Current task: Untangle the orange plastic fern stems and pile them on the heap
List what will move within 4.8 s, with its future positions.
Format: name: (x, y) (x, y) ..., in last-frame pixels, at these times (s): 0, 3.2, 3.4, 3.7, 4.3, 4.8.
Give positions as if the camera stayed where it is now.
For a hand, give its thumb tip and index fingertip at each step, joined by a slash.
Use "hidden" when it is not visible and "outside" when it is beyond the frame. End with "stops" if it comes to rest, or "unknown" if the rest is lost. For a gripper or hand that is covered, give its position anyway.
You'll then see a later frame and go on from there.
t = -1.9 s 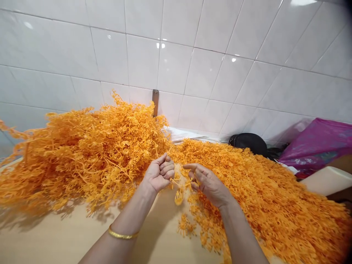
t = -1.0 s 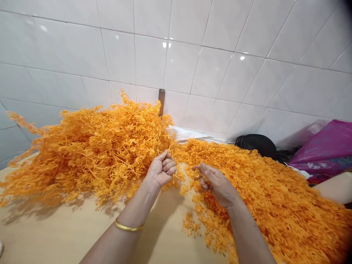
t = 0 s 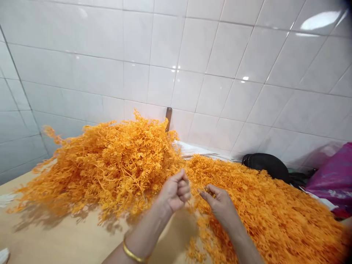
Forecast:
left hand: (181, 169)/(181, 177) outside (146, 215)/(149, 210) (129, 201)/(131, 185) (103, 145)/(108, 137) (120, 146)/(120, 144)

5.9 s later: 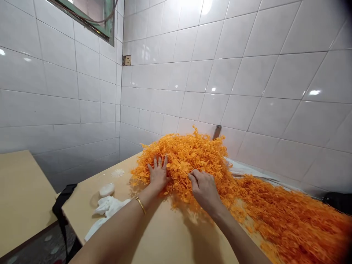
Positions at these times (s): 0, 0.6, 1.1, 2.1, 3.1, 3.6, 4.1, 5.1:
leafy orange plastic fern stem: (184, 176) (268, 218) outside outside (284, 258) outside outside (250, 247)
left hand: (171, 175)/(166, 156) (170, 173)/(164, 156) outside outside/(332, 243) (260, 249)/(252, 253) unknown
right hand: (192, 174)/(193, 184) (300, 216)/(307, 235) unknown

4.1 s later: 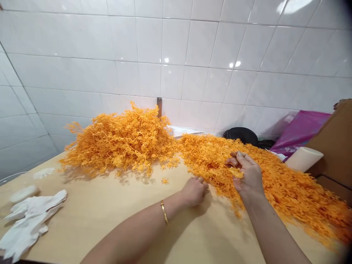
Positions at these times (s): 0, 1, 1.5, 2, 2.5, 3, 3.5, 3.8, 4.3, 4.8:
leafy orange plastic fern stem: (227, 169) (170, 176) (176, 184) (174, 187) (170, 187) (170, 191) (163, 193) (169, 195) stops
left hand: (208, 192)/(207, 192) (164, 161)/(162, 159) (172, 165)/(172, 167) (167, 163)/(164, 164) (166, 161)/(161, 165) (173, 167)/(171, 171) (166, 159)/(162, 165) (171, 165)/(166, 171) (177, 171)/(175, 176) (176, 171)/(176, 175)
right hand: (237, 150)/(236, 155) (173, 166)/(173, 169) (180, 165)/(182, 168) unknown

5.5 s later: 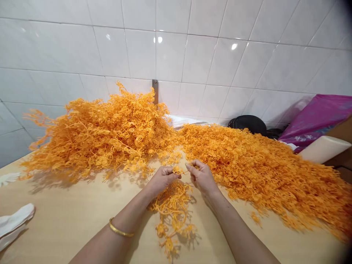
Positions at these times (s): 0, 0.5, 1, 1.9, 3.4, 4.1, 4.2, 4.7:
leafy orange plastic fern stem: (174, 207) (174, 208) (171, 208) (173, 209) (184, 173) (186, 167) (186, 166) (188, 173)
left hand: (183, 175)/(182, 179) (184, 175)/(182, 181) (181, 176)/(180, 181) (185, 178)/(184, 184) (178, 137)/(178, 135) (179, 142)/(179, 142) (178, 142)/(179, 142) (182, 141)/(183, 146)
right hand: (187, 164)/(189, 170) (193, 158)/(194, 165) (188, 165)/(187, 162) (184, 165)/(183, 162) (192, 143)/(192, 150) (182, 140)/(183, 144) (186, 137)/(187, 142) (216, 131)/(215, 136)

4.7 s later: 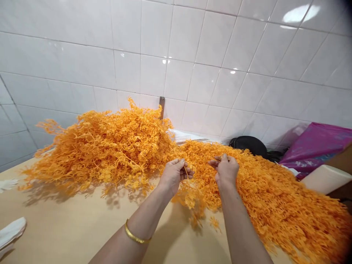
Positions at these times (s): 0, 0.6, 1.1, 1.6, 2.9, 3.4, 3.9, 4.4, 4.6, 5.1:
leafy orange plastic fern stem: (191, 196) (185, 193) (190, 205) (182, 196) (178, 210) (180, 197) (179, 206) (189, 208) stops
left hand: (186, 160)/(187, 167) (185, 159)/(182, 166) (179, 159)/(181, 165) (168, 145)/(175, 154) (187, 172)/(184, 175) (178, 165)/(177, 165) (184, 165)/(185, 167) (192, 165)/(193, 165) (191, 163)/(191, 165) (188, 166)/(187, 170)
right hand: (219, 152)/(218, 157) (183, 162)/(189, 169) (211, 153)/(211, 151) (183, 169)/(182, 172) (223, 153)/(223, 157) (186, 163)/(187, 161) (190, 158)/(194, 166) (200, 153)/(200, 164) (201, 153)/(201, 165) (223, 154)/(220, 161)

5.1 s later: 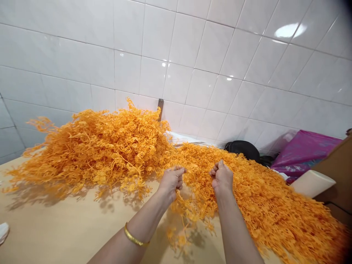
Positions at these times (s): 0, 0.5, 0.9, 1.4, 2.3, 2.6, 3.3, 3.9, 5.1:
leafy orange plastic fern stem: (184, 209) (180, 211) (181, 205) (188, 210) (177, 211) (178, 208) (175, 216) (179, 210) (167, 211)
left hand: (186, 169)/(185, 173) (186, 170)/(183, 174) (180, 166)/(177, 169) (183, 171)/(179, 176) (184, 171)/(176, 176) (182, 174)/(174, 178) (186, 178)/(178, 182) (176, 170)/(175, 169) (175, 173)/(174, 174)
right hand: (219, 157)/(216, 165) (209, 154)/(209, 163) (196, 159)/(197, 160) (201, 158)/(204, 165) (187, 162)/(187, 156) (217, 154)/(218, 164) (191, 161)/(193, 166) (196, 157)/(198, 167) (211, 156)/(212, 164)

